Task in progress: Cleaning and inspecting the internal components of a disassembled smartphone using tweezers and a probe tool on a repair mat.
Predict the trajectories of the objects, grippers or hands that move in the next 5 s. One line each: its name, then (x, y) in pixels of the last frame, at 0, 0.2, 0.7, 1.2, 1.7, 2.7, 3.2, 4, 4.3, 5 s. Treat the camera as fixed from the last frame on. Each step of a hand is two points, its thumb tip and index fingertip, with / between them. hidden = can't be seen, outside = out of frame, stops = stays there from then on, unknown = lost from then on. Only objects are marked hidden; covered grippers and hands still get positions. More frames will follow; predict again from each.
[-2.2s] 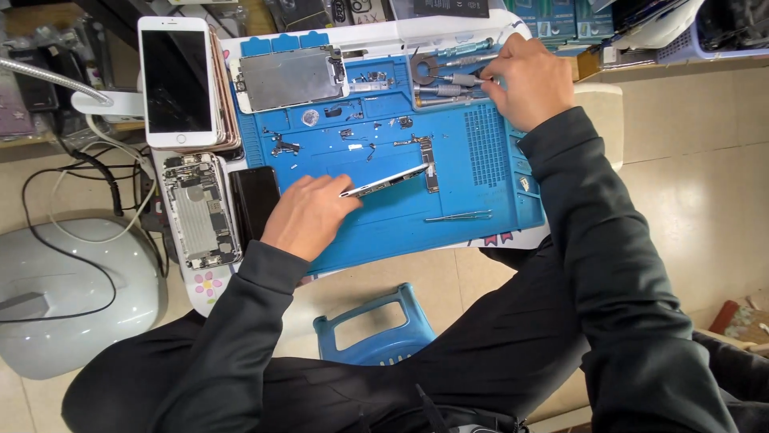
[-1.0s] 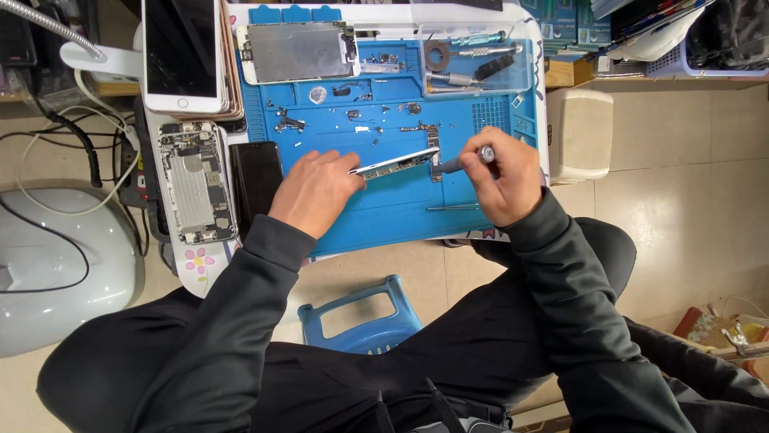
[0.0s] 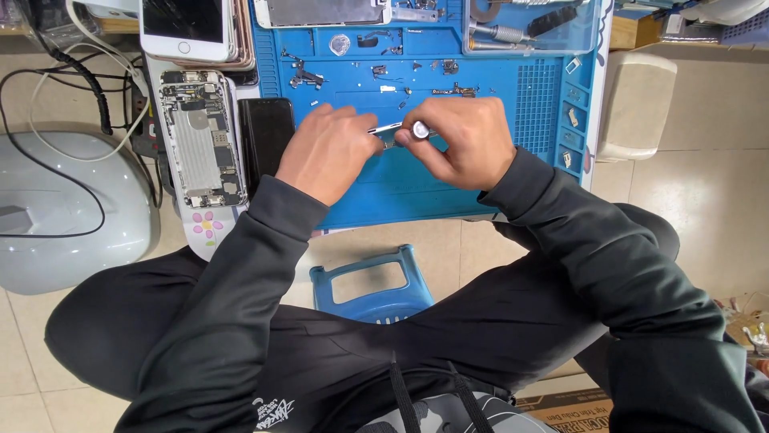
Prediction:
gray precision screwdriver: (407, 135) (407, 134) (405, 135) (406, 134) (405, 134) (387, 140) (383, 139) (381, 140) (378, 142) (411, 153)
left hand: (371, 129)/(358, 153) (363, 120)/(356, 140) (368, 129)/(364, 136) (364, 142)/(373, 150) (363, 143)/(375, 150) (366, 140)/(371, 153) (356, 136)/(364, 157) (358, 137)/(361, 158) (361, 137)/(363, 158) (361, 142)/(374, 146)
right hand: (403, 124)/(409, 131) (403, 124)/(408, 132) (400, 127)/(404, 130) (395, 130)/(403, 133) (395, 129)/(403, 133) (389, 121)/(387, 115) (390, 112)/(373, 117) (389, 110)/(370, 112) (375, 121)/(370, 107) (416, 129)/(393, 116)

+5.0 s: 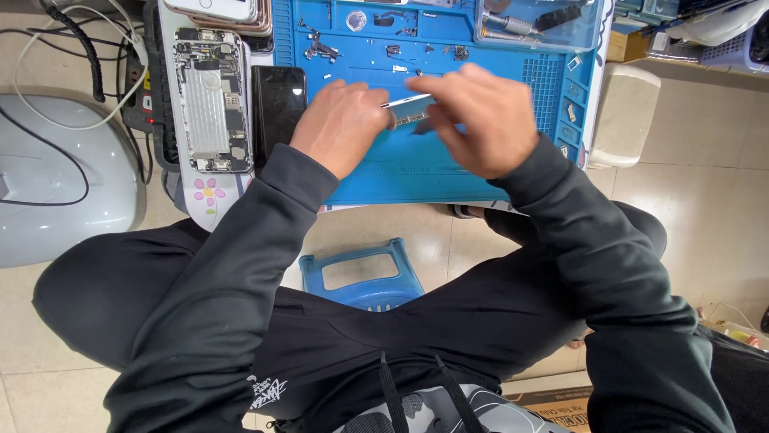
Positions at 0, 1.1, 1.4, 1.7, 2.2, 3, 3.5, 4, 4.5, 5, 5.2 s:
silver phone rear housing: (399, 112) (397, 115) (434, 82) (456, 83) (465, 100) (464, 66) (417, 162) (386, 145) (389, 135) (382, 139) (382, 139)
gray precision screwdriver: (428, 125) (529, 18) (536, 23) stops
left hand: (371, 121)/(384, 125) (380, 123)/(388, 126) (438, 120)/(447, 110) (456, 112)/(466, 118) (459, 112)/(462, 126) (484, 114)/(466, 91) (451, 145)/(456, 133) (388, 134)/(381, 132) (388, 126)/(373, 123) (397, 130)/(380, 125) (402, 130)/(389, 122)
right hand: (435, 100)/(414, 86) (563, 22)/(556, 22) (541, 51)/(523, 25) (458, 129)/(456, 119) (478, 110)/(464, 121) (516, 100)/(502, 115) (495, 150)/(493, 134) (488, 176)/(493, 163) (557, 254)/(564, 244) (571, 244)/(606, 224) (507, 280)/(539, 253)

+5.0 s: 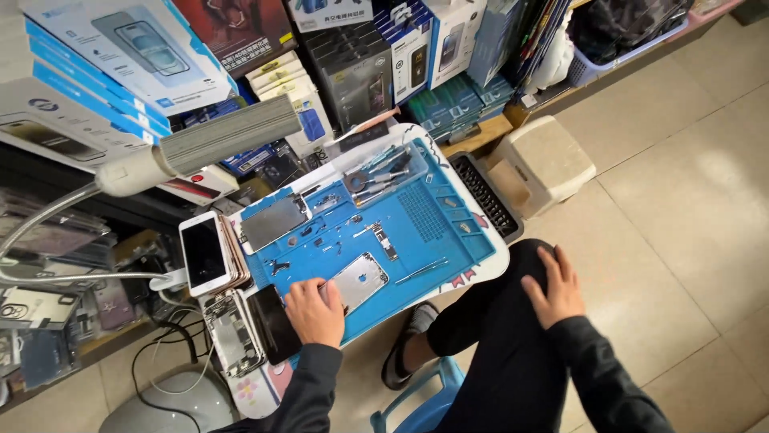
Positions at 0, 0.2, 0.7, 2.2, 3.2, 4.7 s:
left hand: (330, 282)/(323, 284) (332, 281)/(326, 280) (331, 280)/(319, 282) (332, 362)/(351, 374) (423, 401)/(424, 397) (380, 372)/(394, 381)
right hand: (526, 281)/(541, 250) (499, 341)/(505, 303) (493, 369)/(477, 360) (489, 430)/(478, 400) (430, 373)/(439, 370) (446, 337)/(436, 340)

